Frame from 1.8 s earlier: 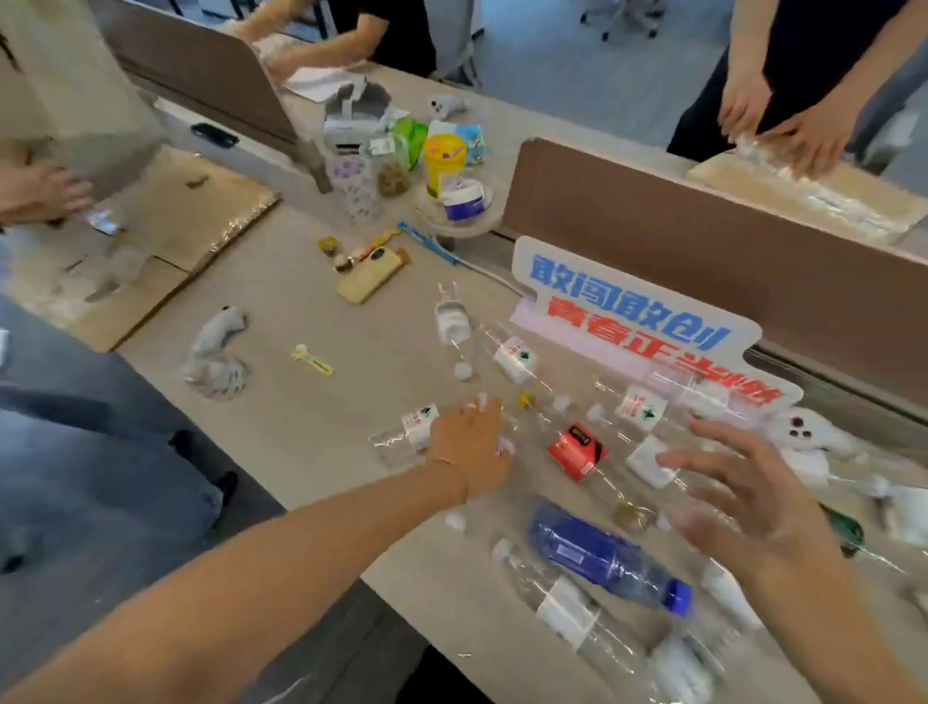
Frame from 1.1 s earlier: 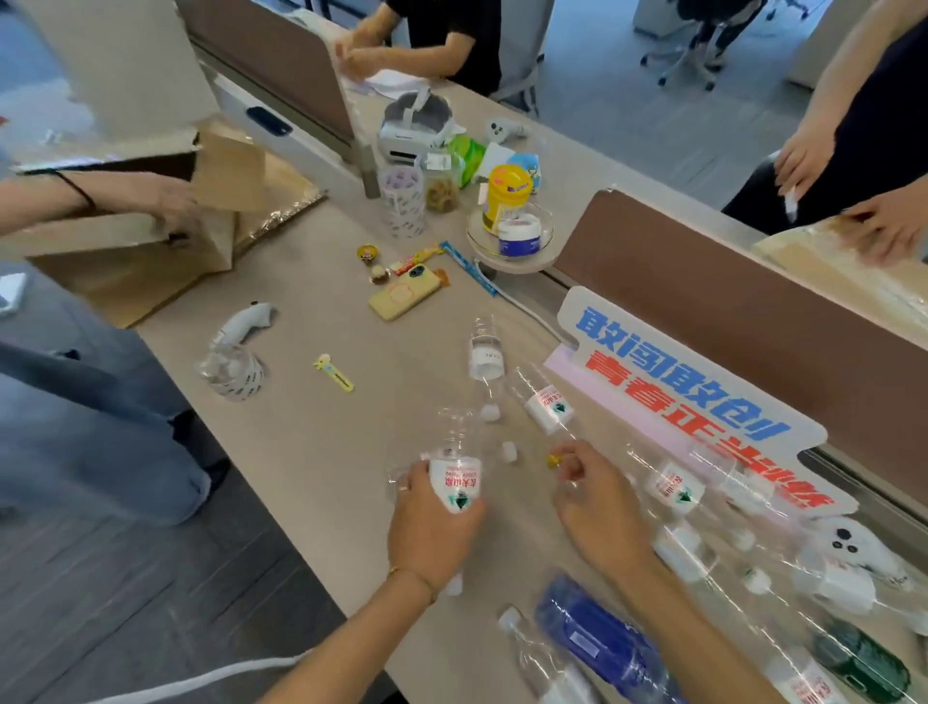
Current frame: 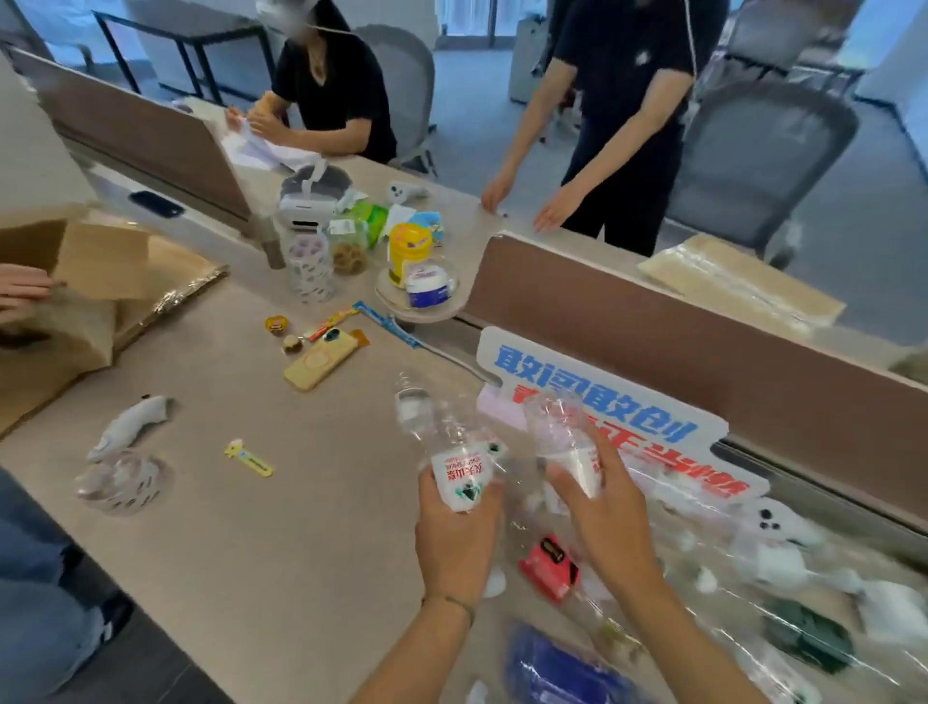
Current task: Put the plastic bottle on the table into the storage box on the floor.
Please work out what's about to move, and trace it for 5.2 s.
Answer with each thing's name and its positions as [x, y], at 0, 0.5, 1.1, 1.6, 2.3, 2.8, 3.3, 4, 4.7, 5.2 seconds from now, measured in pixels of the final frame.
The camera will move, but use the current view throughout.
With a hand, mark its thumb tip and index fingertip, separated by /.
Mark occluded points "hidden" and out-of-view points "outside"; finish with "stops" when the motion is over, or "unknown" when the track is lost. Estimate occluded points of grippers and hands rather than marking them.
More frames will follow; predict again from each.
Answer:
clear water bottle with red-and-white label: [464, 482] [661, 423] outside outside outside stops
clear water bottle with red-and-white label: [576, 464] [862, 598] hidden hidden outside outside stops
left hand: [495, 487]/[467, 473] [790, 582]/[742, 533] outside outside outside outside outside outside outside outside
right hand: [548, 460]/[574, 412] [853, 583]/[894, 549] unknown

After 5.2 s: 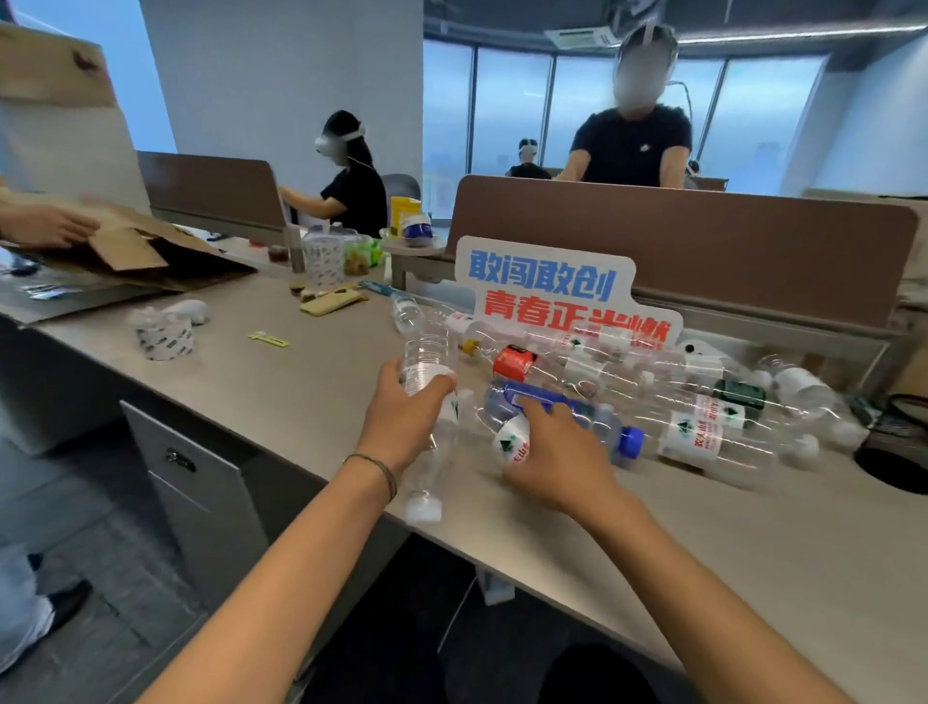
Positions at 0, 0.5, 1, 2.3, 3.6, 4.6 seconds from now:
clear water bottle with red-and-white label: [428, 406] [662, 454] outside outside stops
clear water bottle with red-and-white label: [516, 441] [834, 476] outside outside stops
clear water bottle with red-and-white label: [696, 440] [696, 440] [696, 440] [696, 440] [696, 440] [759, 432]
left hand: [449, 373]/[423, 356] [713, 418]/[656, 378] outside outside outside [769, 456]/[771, 407]
right hand: [489, 467]/[516, 402] [808, 499]/[856, 441] unknown

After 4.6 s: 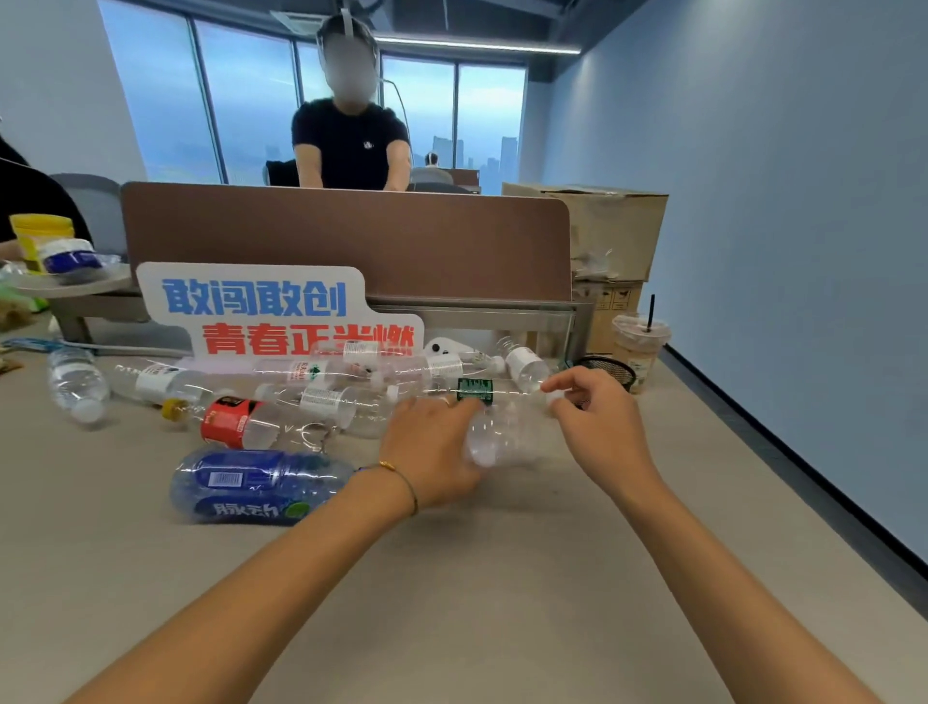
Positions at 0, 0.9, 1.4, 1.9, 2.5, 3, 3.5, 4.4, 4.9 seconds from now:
clear water bottle with red-and-white label: [471, 440] [373, 386] [689, 483] outside outside hidden hidden hidden hidden
clear water bottle with red-and-white label: hidden [459, 416] [858, 507] outside outside hidden hidden hidden hidden
blue drink bottle: [264, 488] [264, 488] [264, 488] [264, 488] [264, 488] [264, 488] [264, 488] [264, 488] [240, 491]
left hand: [483, 460]/[482, 407] [401, 366]/[389, 353] [713, 444]/[684, 427] outside outside outside outside [357, 466]/[347, 407] [277, 511]/[263, 451]
right hand: [556, 403]/[539, 390] [449, 442]/[463, 376] [772, 501]/[836, 432] outside outside outside outside [474, 424]/[459, 396] [364, 393]/[349, 374]

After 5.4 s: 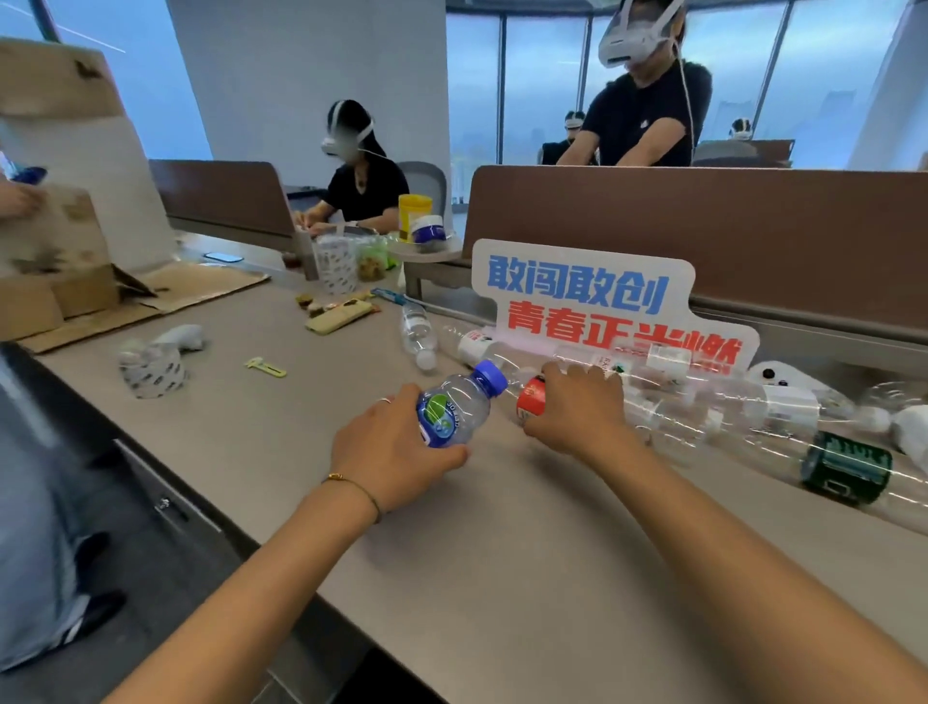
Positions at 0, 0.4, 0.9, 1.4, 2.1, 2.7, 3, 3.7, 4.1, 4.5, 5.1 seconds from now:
blue drink bottle: [435, 421] [432, 427] [702, 490] outside outside outside stops
red-label bottle with yellow cap: [536, 399] [563, 400] outside hidden hidden hidden outside stops
clear bottle with green label: [845, 469] [845, 469] [845, 469] [845, 469] [845, 469] [845, 469] [845, 469] [845, 469] [845, 469] [845, 469] [864, 477]
left hand: [472, 445]/[433, 409] [481, 440]/[434, 411] [838, 525]/[769, 495] unknown
right hand: [521, 424]/[544, 377] [551, 438]/[580, 373] outside unknown

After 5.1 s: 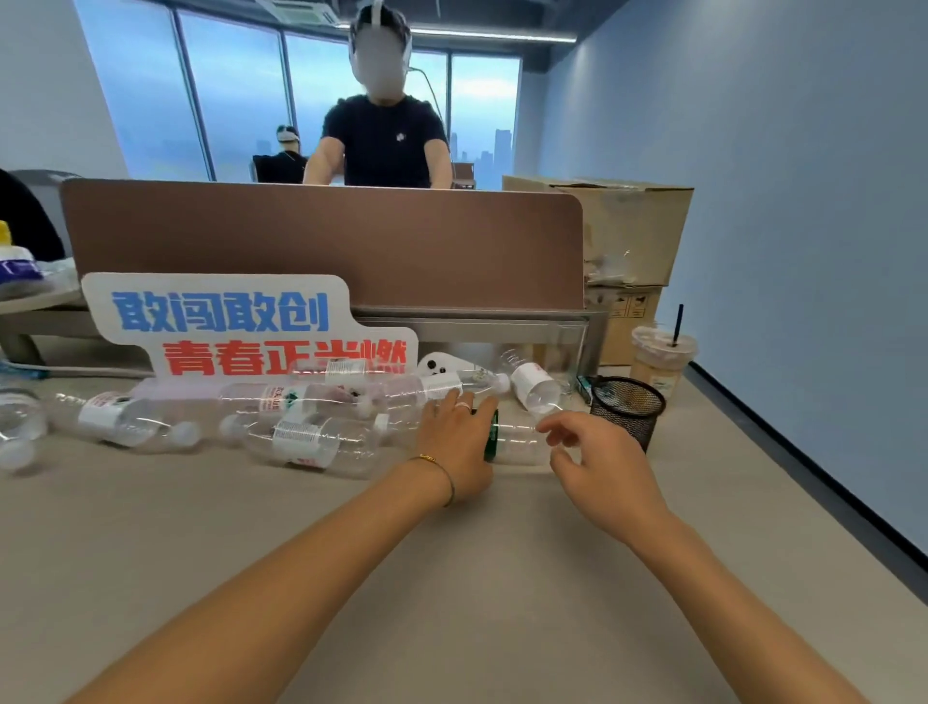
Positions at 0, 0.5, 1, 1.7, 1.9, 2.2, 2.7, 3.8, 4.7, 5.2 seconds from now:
clear bottle with green label: [486, 437] [482, 368] [231, 389] [210, 433] [328, 419] [542, 412] outside outside stops
clear water bottle with red-and-white label: [304, 443] [304, 443] [311, 458] [320, 404] [416, 398] [691, 436] outside outside outside outside
left hand: [481, 465]/[491, 401] [510, 388]/[482, 356] [233, 357]/[220, 354] [191, 411]/[189, 409] [323, 406]/[319, 404] [611, 433]/[590, 419] outside outside outside outside
right hand: [555, 453]/[535, 430] [560, 437]/[540, 426] [301, 431]/[321, 407] [279, 443]/[314, 370] [374, 433]/[406, 379] [645, 446]/[694, 397] outside outside outside outside

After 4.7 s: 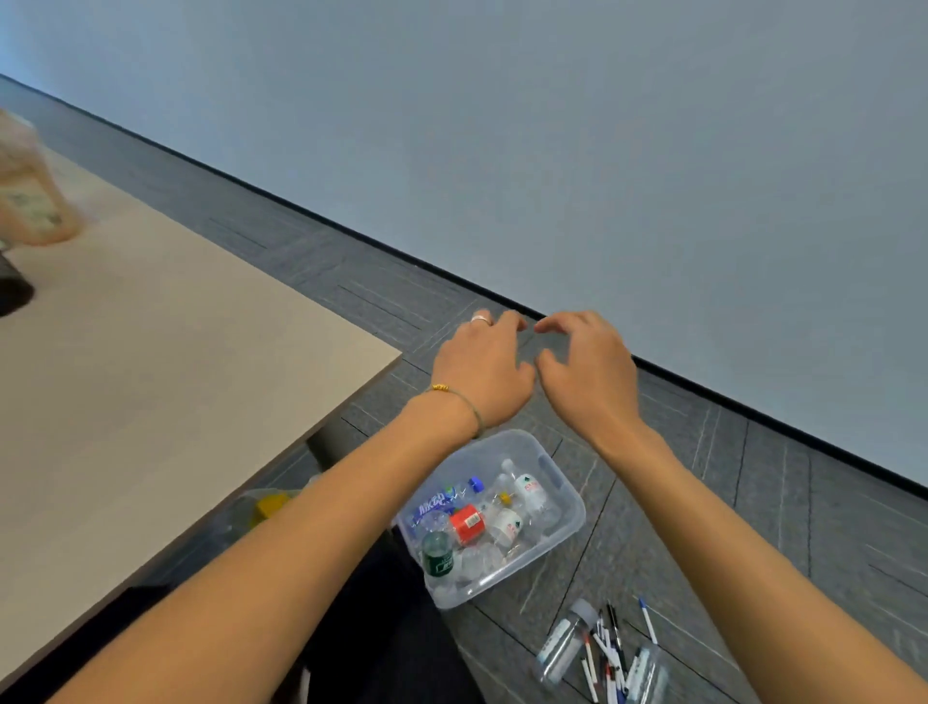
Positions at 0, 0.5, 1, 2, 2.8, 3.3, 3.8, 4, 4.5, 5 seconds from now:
clear bottle with white label: outside outside outside outside outside outside [335, 240] [475, 282] [478, 434] hidden
clear water bottle with white label: outside outside outside outside outside outside [466, 220] [560, 278] [570, 414] [540, 443]
left hand: [526, 361]/[519, 323] [167, 294]/[145, 234] outside outside outside outside [388, 259]/[337, 208] [520, 303]/[479, 254] [502, 446]/[467, 409] [474, 434]/[462, 410]
right hand: [549, 358]/[537, 331] [182, 292]/[148, 249] outside outside outside outside [430, 226]/[477, 144] [528, 281]/[576, 219] [545, 417]/[582, 374] [533, 435]/[572, 408]

